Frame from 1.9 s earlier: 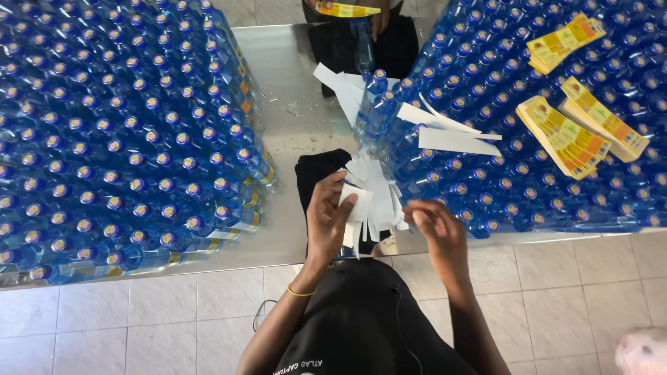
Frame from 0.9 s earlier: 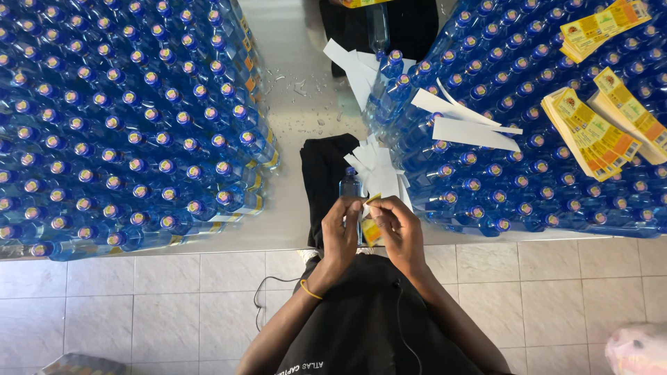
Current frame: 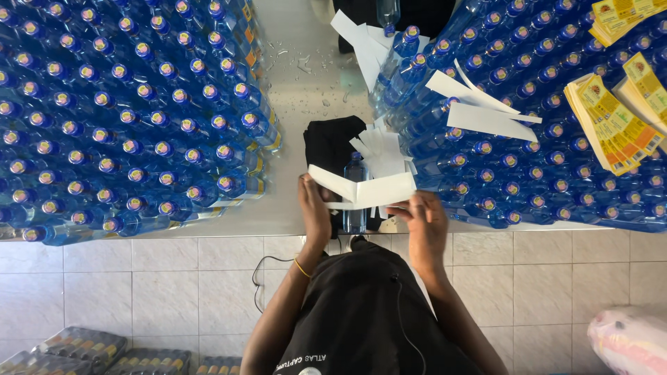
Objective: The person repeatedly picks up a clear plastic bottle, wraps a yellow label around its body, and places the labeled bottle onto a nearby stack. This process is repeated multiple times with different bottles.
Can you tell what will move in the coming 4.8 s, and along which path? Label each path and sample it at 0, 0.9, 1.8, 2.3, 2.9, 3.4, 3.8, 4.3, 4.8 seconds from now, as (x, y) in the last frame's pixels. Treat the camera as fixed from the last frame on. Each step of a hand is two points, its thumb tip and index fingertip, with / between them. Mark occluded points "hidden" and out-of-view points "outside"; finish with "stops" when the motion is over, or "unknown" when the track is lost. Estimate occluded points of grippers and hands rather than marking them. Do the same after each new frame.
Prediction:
clear blue-capped plastic bottle: (355, 194) (355, 194) (355, 194) (355, 194) (355, 194) (355, 194) (355, 194) (351, 186) (325, 196)
yellow bottle label: (375, 192) (413, 188) (372, 173) (354, 213) (355, 217) (355, 218) (356, 218) (355, 215) (355, 239)
white label backing strip: (336, 184) (376, 139) hidden hidden hidden hidden hidden hidden hidden
left hand: (305, 185)/(321, 189) (387, 166)/(398, 148) (357, 177)/(354, 171) (346, 219)/(338, 222) (350, 221)/(342, 227) (349, 220)/(340, 228) (348, 221)/(339, 226) (353, 231)/(341, 231) (299, 196)/(299, 133)
right hand: (417, 204)/(414, 203) (450, 201)/(446, 194) (422, 210)/(403, 222) (370, 217)/(373, 219) (371, 223)/(374, 224) (370, 223)/(374, 225) (368, 222)/(373, 223) (359, 234)/(380, 214) (387, 229)/(359, 196)

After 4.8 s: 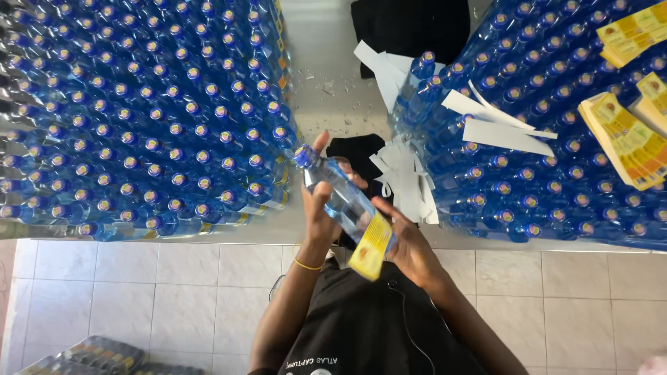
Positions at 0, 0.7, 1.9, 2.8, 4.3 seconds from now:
clear blue-capped plastic bottle: (346, 202) (350, 200) (384, 192) (308, 184) hidden
yellow bottle label: (373, 243) (369, 227) (379, 235) hidden hidden
left hand: (324, 195)/(324, 143) (347, 171)/(330, 154) (373, 233)/(358, 193) (304, 253)/(303, 240) (381, 195)/(364, 186)
right hand: (404, 235)/(378, 206) (358, 241)/(371, 201) (399, 204)/(372, 203) (288, 193)/(306, 171) (650, 128)/(640, 133)

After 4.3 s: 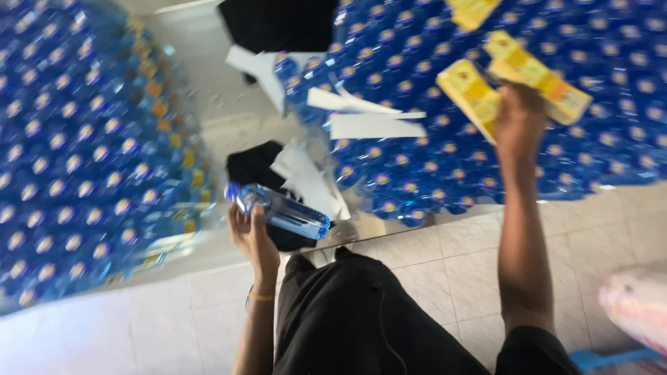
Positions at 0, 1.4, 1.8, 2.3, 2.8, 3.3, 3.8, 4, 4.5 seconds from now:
yellow bottle label: hidden (232, 236) (243, 248) (269, 245) (273, 236) (247, 234) (262, 224) (267, 237) (284, 240)
white label backing strip: hidden (231, 237) (242, 248) (268, 245) (272, 237) (248, 234) (261, 224) (263, 234) (278, 236)
left hand: (258, 213)/(244, 205) (220, 234)/(229, 230) (239, 235)/(246, 230) (260, 234)/(266, 227) (269, 231)/(277, 225) (247, 225)/(231, 202) (248, 238)/(258, 227) (266, 242)/(265, 225) (265, 231)/(278, 223)
right hand: (505, 95)/(500, 100) (220, 249)/(219, 224) (234, 243)/(234, 228) (264, 228)/(263, 221) (274, 225)/(270, 223) (295, 235)/(296, 225) (281, 228)/(282, 228) (271, 234)/(269, 233) (274, 232)/(271, 229)

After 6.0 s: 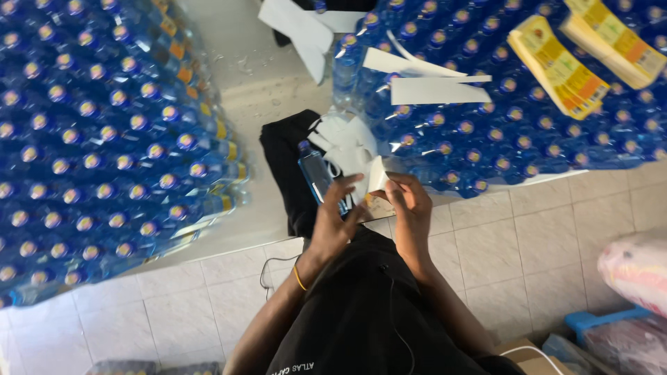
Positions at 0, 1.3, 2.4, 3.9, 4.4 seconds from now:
clear blue-capped plastic bottle: (321, 178) (321, 178) (321, 178) (281, 220) (277, 213)
yellow bottle label: (376, 179) (330, 208) (329, 205) (323, 256) (307, 246)
left hand: (367, 209)/(362, 183) (321, 215)/(320, 221) (322, 209)/(318, 221) (257, 233)/(233, 168) (272, 202)/(239, 162)
right hand: (390, 190)/(387, 184) (348, 207)/(354, 202) (345, 204)/(351, 201) (352, 212)/(336, 185) (301, 243)/(311, 194)

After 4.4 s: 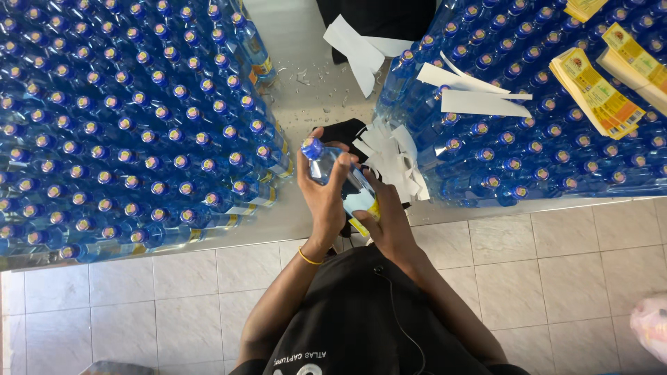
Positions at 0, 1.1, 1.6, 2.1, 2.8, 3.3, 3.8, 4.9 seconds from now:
clear blue-capped plastic bottle: (342, 184) (381, 175) (383, 162) (334, 185) hidden hidden hidden (278, 181)
yellow bottle label: (366, 217) (385, 225) (382, 209) (326, 197) hidden hidden hidden hidden
clear blue-capped plastic bottle: hidden hidden hidden hidden hidden (446, 163) (380, 163) (366, 176)
yellow bottle label: hidden hidden hidden hidden hidden (601, 80) (610, 87) (378, 175)
left hand: (350, 164)/(318, 134) (378, 218)/(367, 176) (377, 203)/(360, 168) (319, 244)/(301, 223) (380, 192)/(382, 184) (453, 171)/(451, 144) (365, 159)/(339, 147) (361, 174)/(360, 167)
right hand: (358, 217)/(368, 177) (403, 195)/(373, 191) (391, 196)/(383, 176) (324, 210)/(339, 181) (398, 195)/(394, 178) (581, 97)/(598, 84) (590, 92)/(599, 89) (388, 185)/(390, 166)

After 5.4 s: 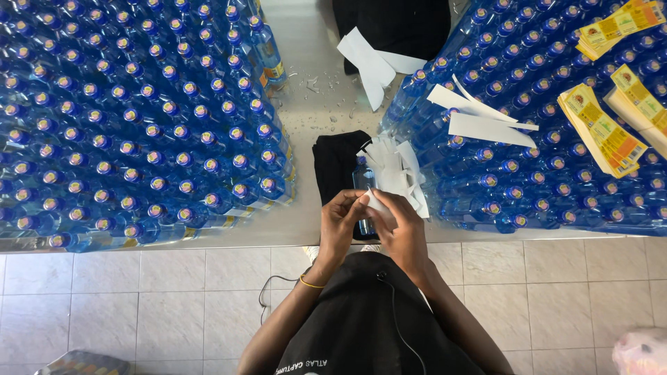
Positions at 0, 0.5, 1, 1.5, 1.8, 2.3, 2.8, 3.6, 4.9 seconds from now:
yellow bottle label: (380, 209) (377, 216) (391, 219) (392, 193) (387, 205) (384, 211) (384, 211) (369, 203) (389, 218)
left hand: (369, 202)/(372, 200) (364, 208)/(365, 208) (373, 207)/(376, 200) (371, 221)/(364, 209) (380, 222)/(370, 206) (370, 209)/(372, 208) (377, 213)/(379, 211) (334, 202)/(337, 196) (388, 220)/(389, 209)
right hand: (369, 217)/(374, 195) (363, 221)/(365, 205) (383, 213)/(392, 193) (419, 200)/(456, 179) (377, 225)/(376, 202) (375, 224)/(375, 197) (383, 223)/(381, 203) (408, 227)/(406, 230) (392, 218)/(390, 213)

